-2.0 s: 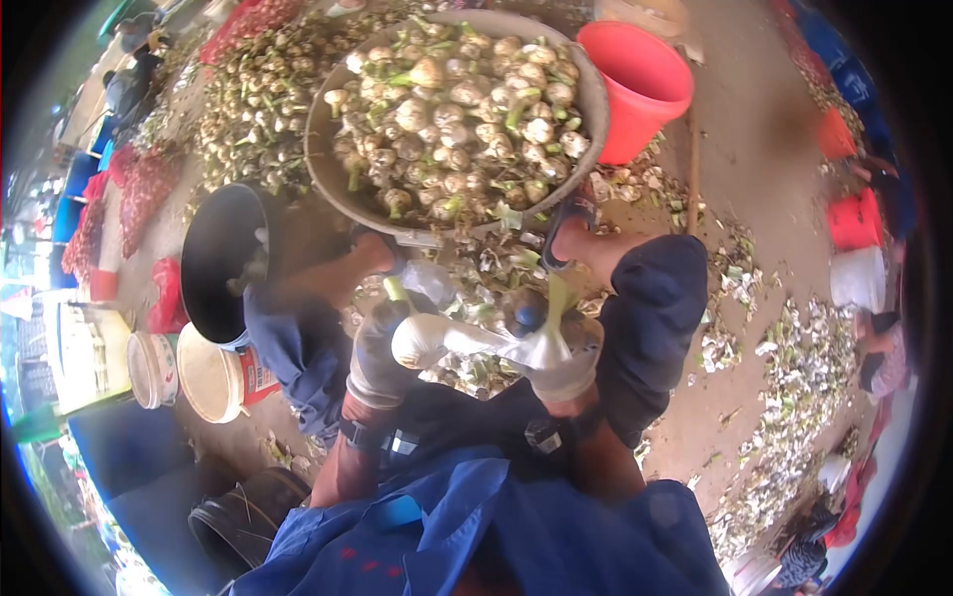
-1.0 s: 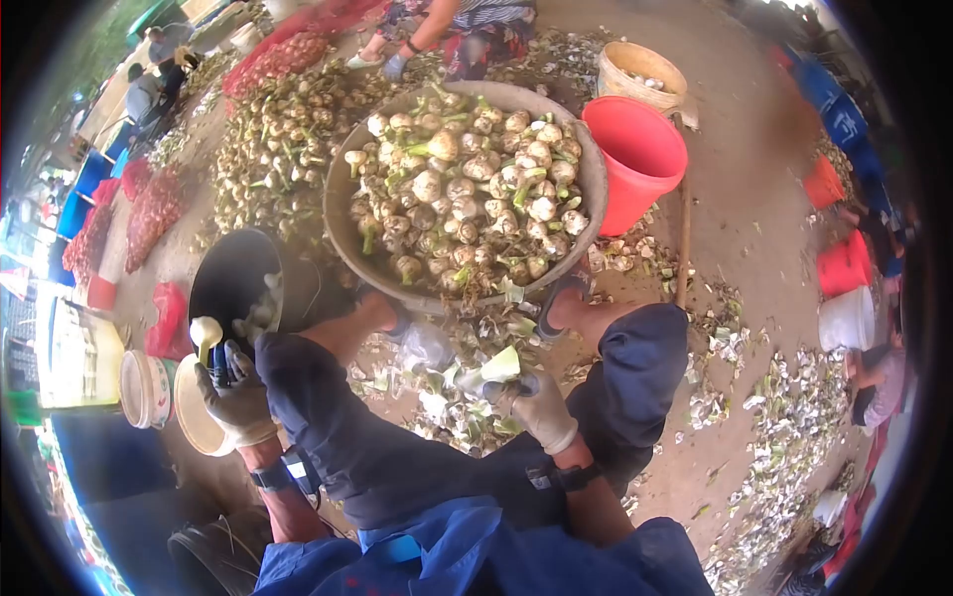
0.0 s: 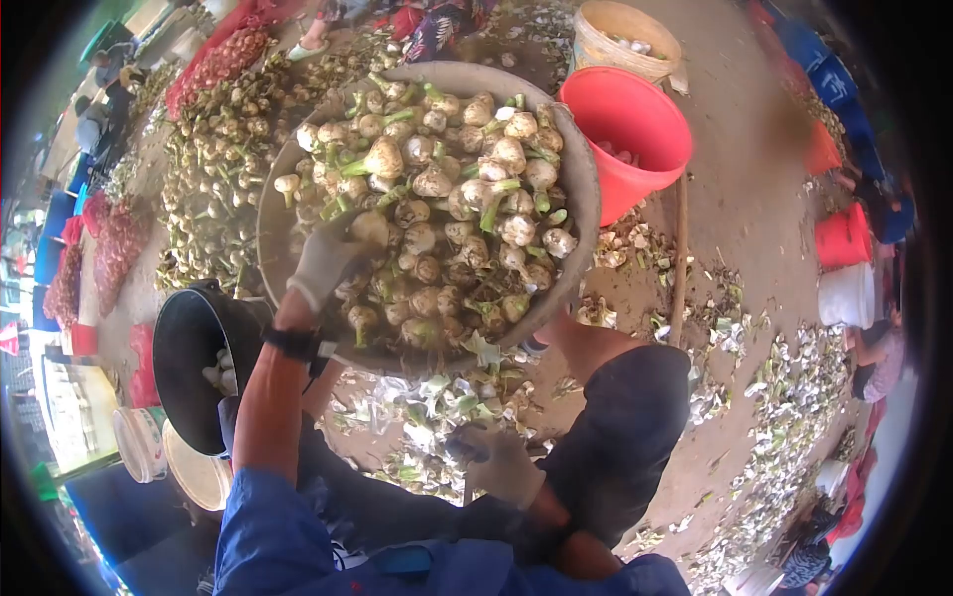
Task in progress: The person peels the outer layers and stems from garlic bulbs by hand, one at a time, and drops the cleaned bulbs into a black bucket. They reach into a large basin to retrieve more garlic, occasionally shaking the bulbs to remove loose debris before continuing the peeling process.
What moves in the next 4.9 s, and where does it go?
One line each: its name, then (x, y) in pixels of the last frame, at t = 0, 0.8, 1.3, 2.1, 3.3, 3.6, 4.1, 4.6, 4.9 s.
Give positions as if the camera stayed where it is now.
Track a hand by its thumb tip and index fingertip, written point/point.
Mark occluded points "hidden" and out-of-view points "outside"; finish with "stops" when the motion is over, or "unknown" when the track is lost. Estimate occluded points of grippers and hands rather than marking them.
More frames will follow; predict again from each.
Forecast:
garlic bulb with stem: (368, 229) (432, 489) (439, 498) (432, 492) (311, 477) (340, 499) (420, 526) (428, 517) (426, 520)
left hand: (380, 251)/(366, 217) (447, 513)/(414, 471) (408, 525)/(440, 475) (408, 486)/(427, 457) (288, 474)/(298, 447) (288, 506)/(294, 477) (392, 542)/(382, 511) (406, 540)/(400, 515) (400, 547)/(393, 535)
right hand: (455, 451)/(454, 441) (445, 471)/(447, 457) (481, 480)/(471, 459) (497, 506)/(489, 486) (495, 509)/(483, 489) (448, 529)/(444, 502) (443, 534)/(442, 510) (464, 520)/(465, 506) (480, 483)/(476, 476)

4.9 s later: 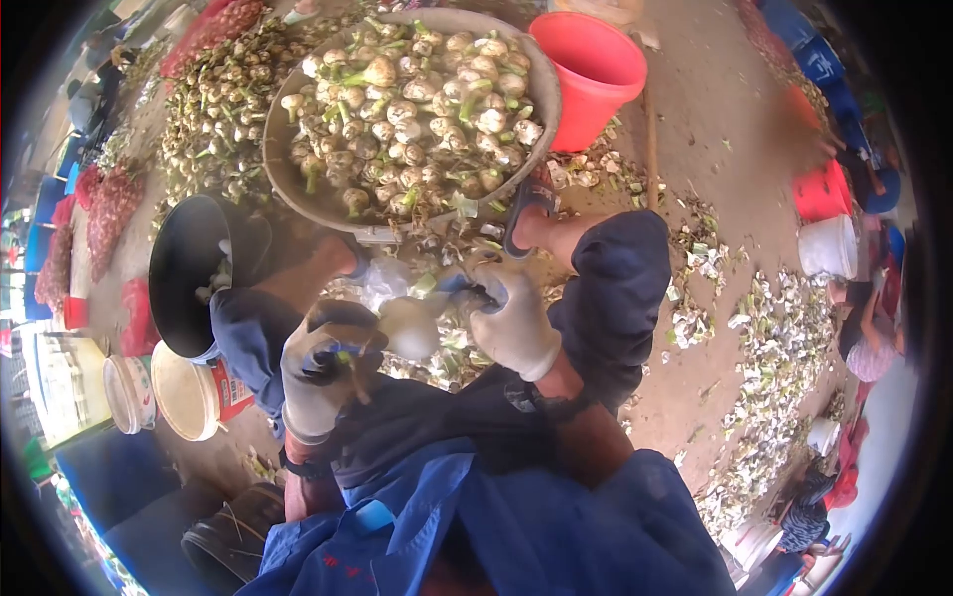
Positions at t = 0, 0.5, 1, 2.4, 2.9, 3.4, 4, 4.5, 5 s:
garlic bulb with stem: (407, 328) (306, 301) hidden hidden hidden hidden hidden hidden hidden
large garlic bulb with stem: (380, 70) (380, 70) (380, 70) (429, 195) (391, 312) (451, 315) (437, 334) (421, 305) (428, 313)
left hand: (379, 359)/(371, 336) (265, 328)/(260, 329) (202, 298)/(200, 282) (422, 225)/(436, 166) (369, 368)/(381, 265) (463, 346)/(440, 283) (391, 339)/(422, 304) (428, 328)/(418, 281) (407, 309)/(410, 279)
right hand: (462, 295)/(457, 284) (480, 318)/(491, 320) (466, 319)/(479, 317) (479, 268)/(450, 264) (419, 285)/(397, 283) (464, 304)/(459, 293) (477, 307)/(472, 290) (470, 306)/(459, 290) (512, 310)/(486, 286)

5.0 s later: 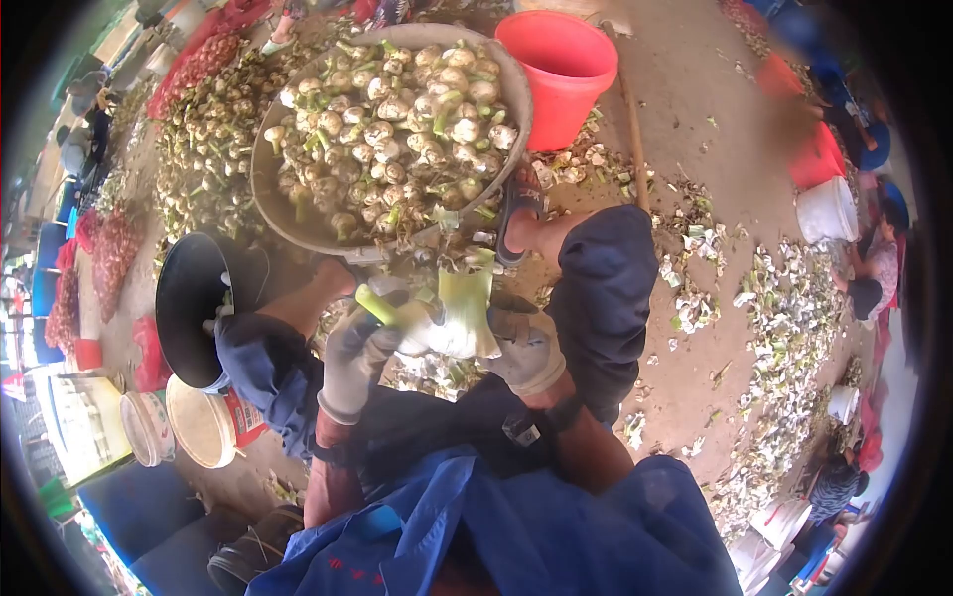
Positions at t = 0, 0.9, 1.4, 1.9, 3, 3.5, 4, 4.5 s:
large garlic bulb with stem: (411, 326) (301, 339) (329, 339) (336, 301) hidden hidden hidden hidden
garlic bulb with stem: hidden hidden hidden hidden (322, 185) (401, 319) (413, 320) (425, 325)
left hand: (390, 325)/(393, 296) (273, 339)/(272, 313) (296, 343)/(301, 314) (311, 323)/(319, 312) (331, 193)/(321, 174) (377, 305)/(400, 314) (423, 348)/(401, 297) (437, 358)/(408, 300)
right hand: (491, 316)/(466, 295) (526, 297)/(524, 269) (390, 342)/(381, 297) (444, 338)/(422, 322) (425, 319)/(424, 312) (404, 335)/(401, 307) (432, 323)/(437, 314) (436, 330)/(433, 317)

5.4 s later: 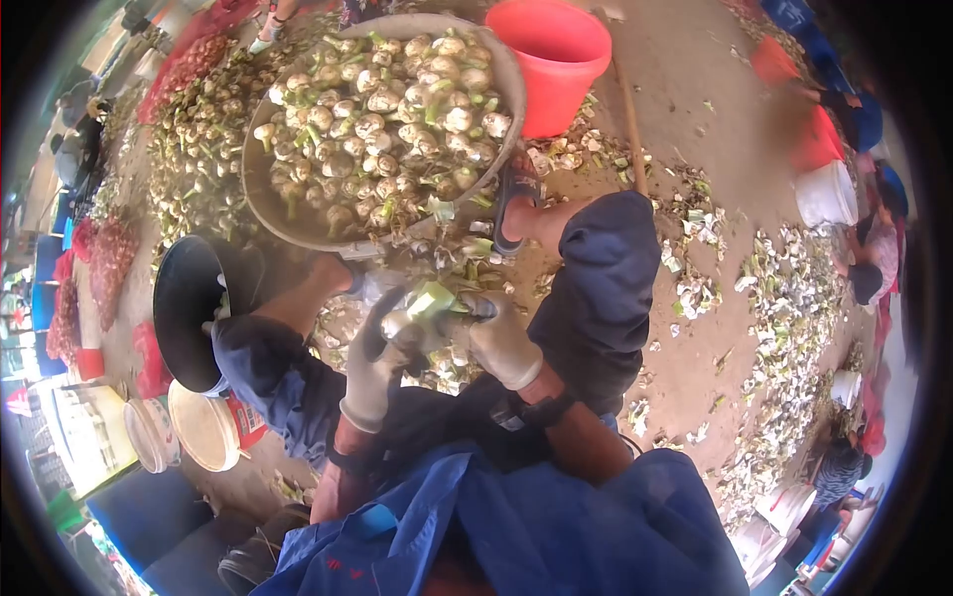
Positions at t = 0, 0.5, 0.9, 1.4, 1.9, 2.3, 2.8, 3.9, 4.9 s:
garlic bulb with stem: (408, 322) (410, 332) (403, 346) (329, 311) (386, 314) (397, 326) (407, 313) (358, 311) (183, 396)
left hand: (411, 328)/(393, 289) (376, 328)/(400, 316) (389, 325)/(404, 318) (295, 312)/(315, 299) (368, 334)/(362, 312) (375, 330)/(372, 314) (388, 331)/(382, 316) (328, 326)/(339, 318) (186, 418)/(188, 395)
right hand: (437, 324)/(434, 298) (466, 328)/(453, 298) (453, 334)/(446, 305) (470, 333)/(459, 316) (396, 337)/(400, 288) (427, 305)/(435, 294) (425, 334)/(430, 297) (415, 340)/(422, 323) (439, 327)/(422, 318)

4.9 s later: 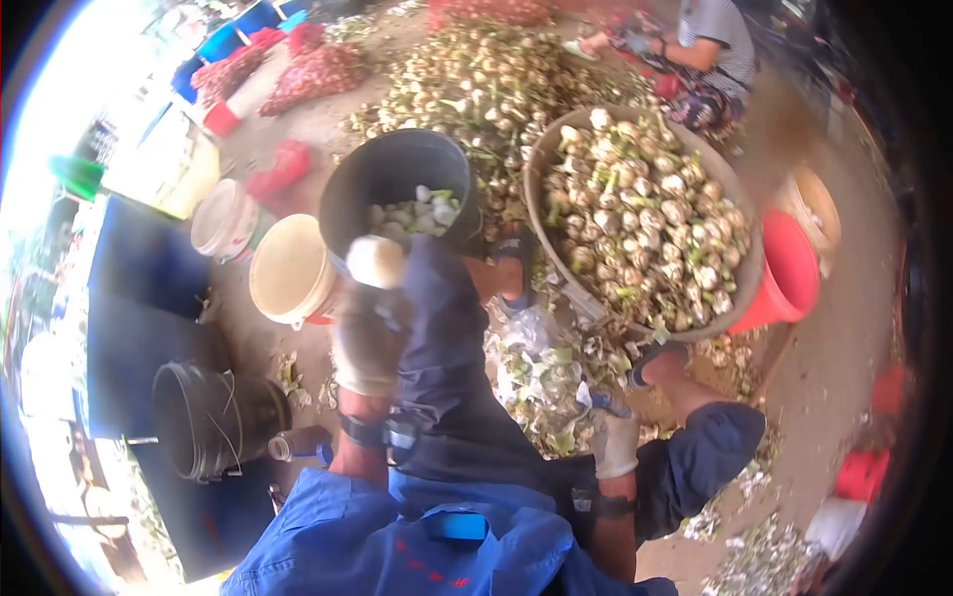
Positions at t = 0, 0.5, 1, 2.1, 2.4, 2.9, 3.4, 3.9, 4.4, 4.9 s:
garlic bulb with stem: (585, 259) (585, 259) (585, 259) (609, 285) (608, 389) (611, 392) (613, 403) (623, 412) (612, 422) (613, 397)
left hand: (355, 281)/(381, 267) (579, 398)/(596, 377) (589, 378)/(580, 374) (620, 279)/(616, 288) (605, 360)/(601, 369) (602, 415)/(620, 374) (603, 430)/(617, 380) (624, 421)/(633, 376) (614, 432)/(627, 385) (619, 404)/(612, 373)
right hand: (593, 406)/(591, 390) (586, 418)/(580, 401) (676, 416)/(670, 372) (607, 382)/(612, 369) (608, 394)/(623, 378) (618, 397)/(619, 404) (621, 407)/(624, 403) (657, 414)/(654, 393) (625, 413)/(631, 397) (631, 407)/(637, 389)

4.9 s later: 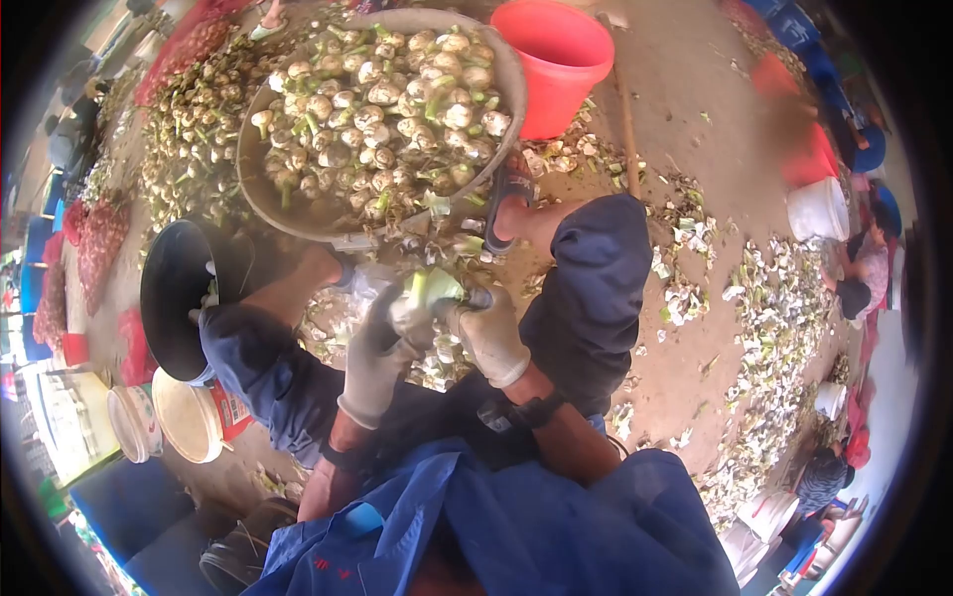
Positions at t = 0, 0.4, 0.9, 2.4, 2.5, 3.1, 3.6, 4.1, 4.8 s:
garlic bulb with stem: (412, 313) (418, 328) (398, 331) (393, 347) (385, 352) (360, 356) (302, 356) (193, 334) hidden
left hand: (408, 321)/(403, 289) (393, 344)/(406, 299) (373, 318)/(388, 314) (376, 354)/(380, 335) (370, 358)/(378, 337) (360, 363)/(359, 323) (297, 355)/(293, 323) (218, 359)/(225, 345) (278, 200)/(272, 188)
right hand: (442, 305)/(437, 282) (456, 319)/(448, 303) (468, 296)/(456, 286) (446, 307)/(436, 281) (443, 297)/(438, 275) (398, 348)/(400, 327) (447, 359)/(426, 344) (436, 345)/(424, 341) (418, 322)/(427, 318)

